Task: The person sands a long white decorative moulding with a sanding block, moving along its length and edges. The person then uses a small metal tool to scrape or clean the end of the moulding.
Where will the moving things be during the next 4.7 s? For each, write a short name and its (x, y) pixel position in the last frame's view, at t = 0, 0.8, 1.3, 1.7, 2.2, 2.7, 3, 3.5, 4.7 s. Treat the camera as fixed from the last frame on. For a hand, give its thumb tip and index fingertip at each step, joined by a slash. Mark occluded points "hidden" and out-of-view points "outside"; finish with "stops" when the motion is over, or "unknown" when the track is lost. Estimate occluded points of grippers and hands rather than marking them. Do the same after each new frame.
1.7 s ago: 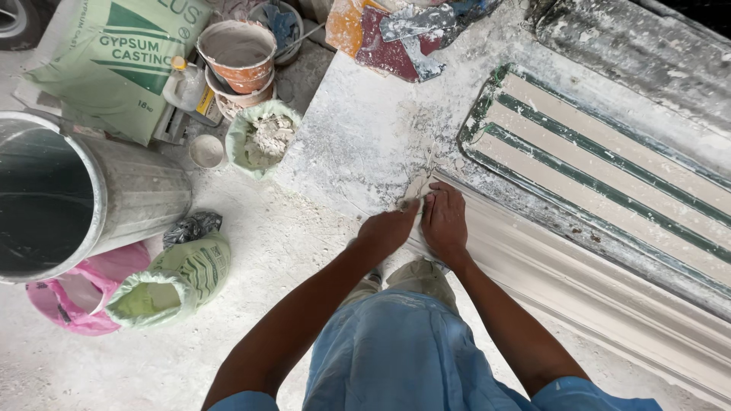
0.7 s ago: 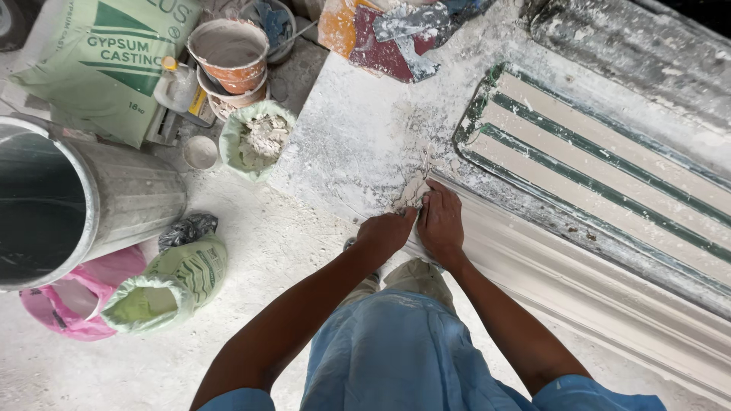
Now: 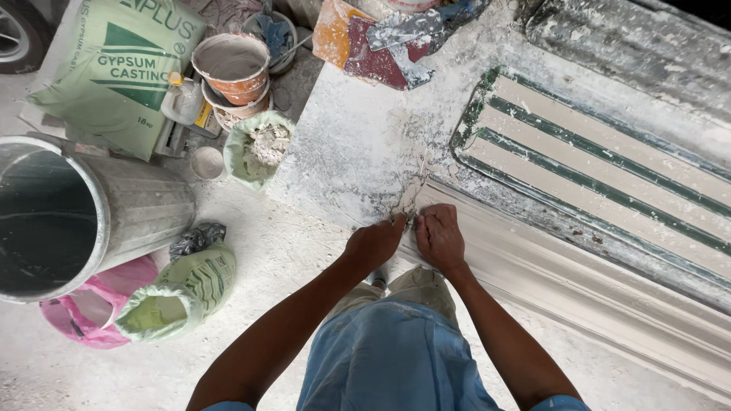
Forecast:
left hand: (393, 233)/(394, 223) (389, 231)/(389, 222) (407, 232)/(403, 217) (390, 230)/(398, 207) (396, 233)/(405, 204) (402, 231)/(405, 204) (400, 233)/(401, 214) (421, 220)/(419, 202) (409, 241)/(407, 210)
right hand: (418, 219)/(421, 225) (413, 222)/(420, 218) (416, 221)/(424, 206) (417, 225)/(424, 217) (419, 229)/(424, 222) (419, 230)/(425, 221) (419, 230)/(425, 220) (419, 227)/(429, 217) (417, 236)/(426, 218)

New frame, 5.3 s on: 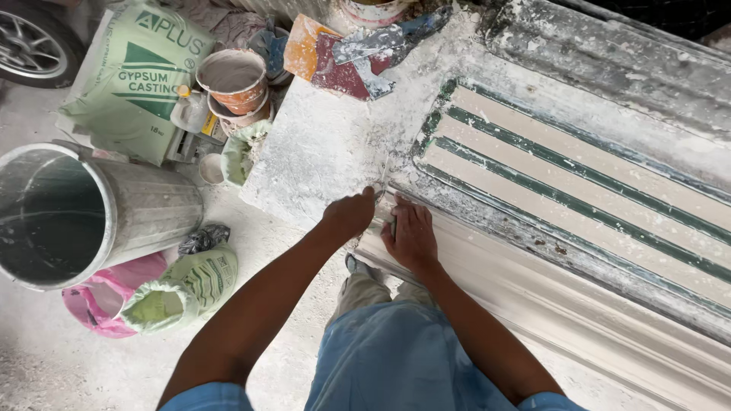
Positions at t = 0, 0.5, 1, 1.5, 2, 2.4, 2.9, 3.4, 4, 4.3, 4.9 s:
small metal scraping knife: (377, 194) (372, 194) (387, 190) (432, 235) (441, 237) (443, 234) (415, 223) (411, 226) (406, 231) (403, 228) (458, 256)
left hand: (367, 207)/(365, 199) (365, 193)/(364, 181) (387, 216)/(380, 197) (420, 237)/(412, 225) (416, 233)/(416, 217) (412, 234)/(416, 212) (403, 225)/(401, 203) (391, 242)/(394, 225) (370, 214)/(396, 217) (371, 209)/(395, 215) (432, 240)/(450, 242)
right hand: (386, 226)/(395, 212) (387, 226)/(394, 215) (394, 225)/(399, 216) (436, 255)/(434, 225) (450, 250)/(441, 232) (441, 239)/(430, 219) (429, 238)/(425, 214) (458, 292)/(475, 270) (491, 305)/(532, 302) stops

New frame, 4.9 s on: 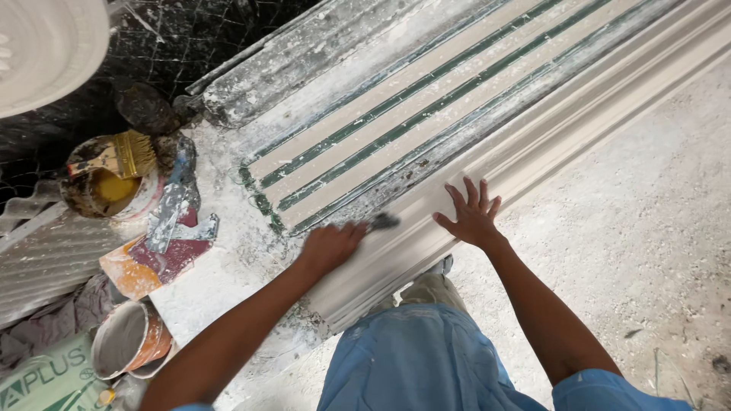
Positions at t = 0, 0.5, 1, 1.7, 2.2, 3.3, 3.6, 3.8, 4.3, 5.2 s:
small metal scraping knife: (378, 223) (397, 204) (428, 178) (489, 139) (530, 115) (567, 101) (583, 93) (606, 69) (625, 56) (640, 58)
left hand: (353, 237)/(363, 222) (373, 213)/(383, 197) (404, 189)/(417, 171) (455, 163)/(470, 145) (500, 133)/(509, 119) (540, 116)/(550, 105) (560, 108)/(567, 97) (580, 83)/(587, 73) (594, 69)/(602, 61) (616, 70)/(626, 57)
right hand: (433, 218)/(448, 185) (445, 214)/(457, 181) (510, 170)/(525, 136) (527, 159)/(541, 124) (528, 159)/(544, 127) (626, 92)/(630, 66) (627, 92)/(632, 67) (633, 92)/(636, 68) (641, 91)/(640, 72) (716, 43)/(713, 22)

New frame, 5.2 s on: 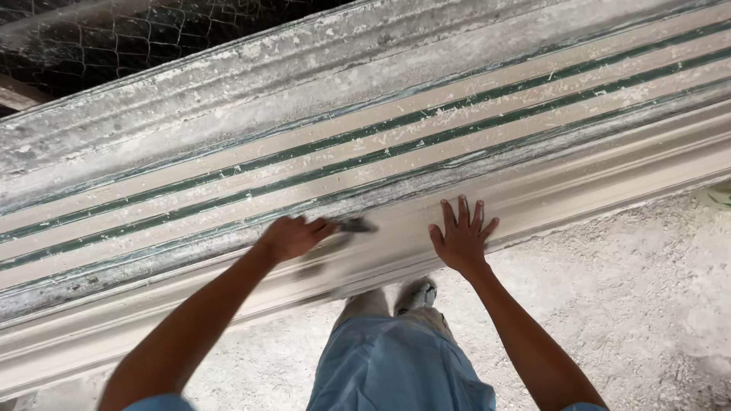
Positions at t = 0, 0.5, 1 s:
small metal scraping knife: (349, 225) (357, 226) (405, 215)
left hand: (313, 235)/(333, 221) (322, 233)/(345, 222) (374, 221)/(392, 210)
right hand: (433, 228)/(446, 202) (442, 231)/(454, 206) (464, 226)/(482, 202)

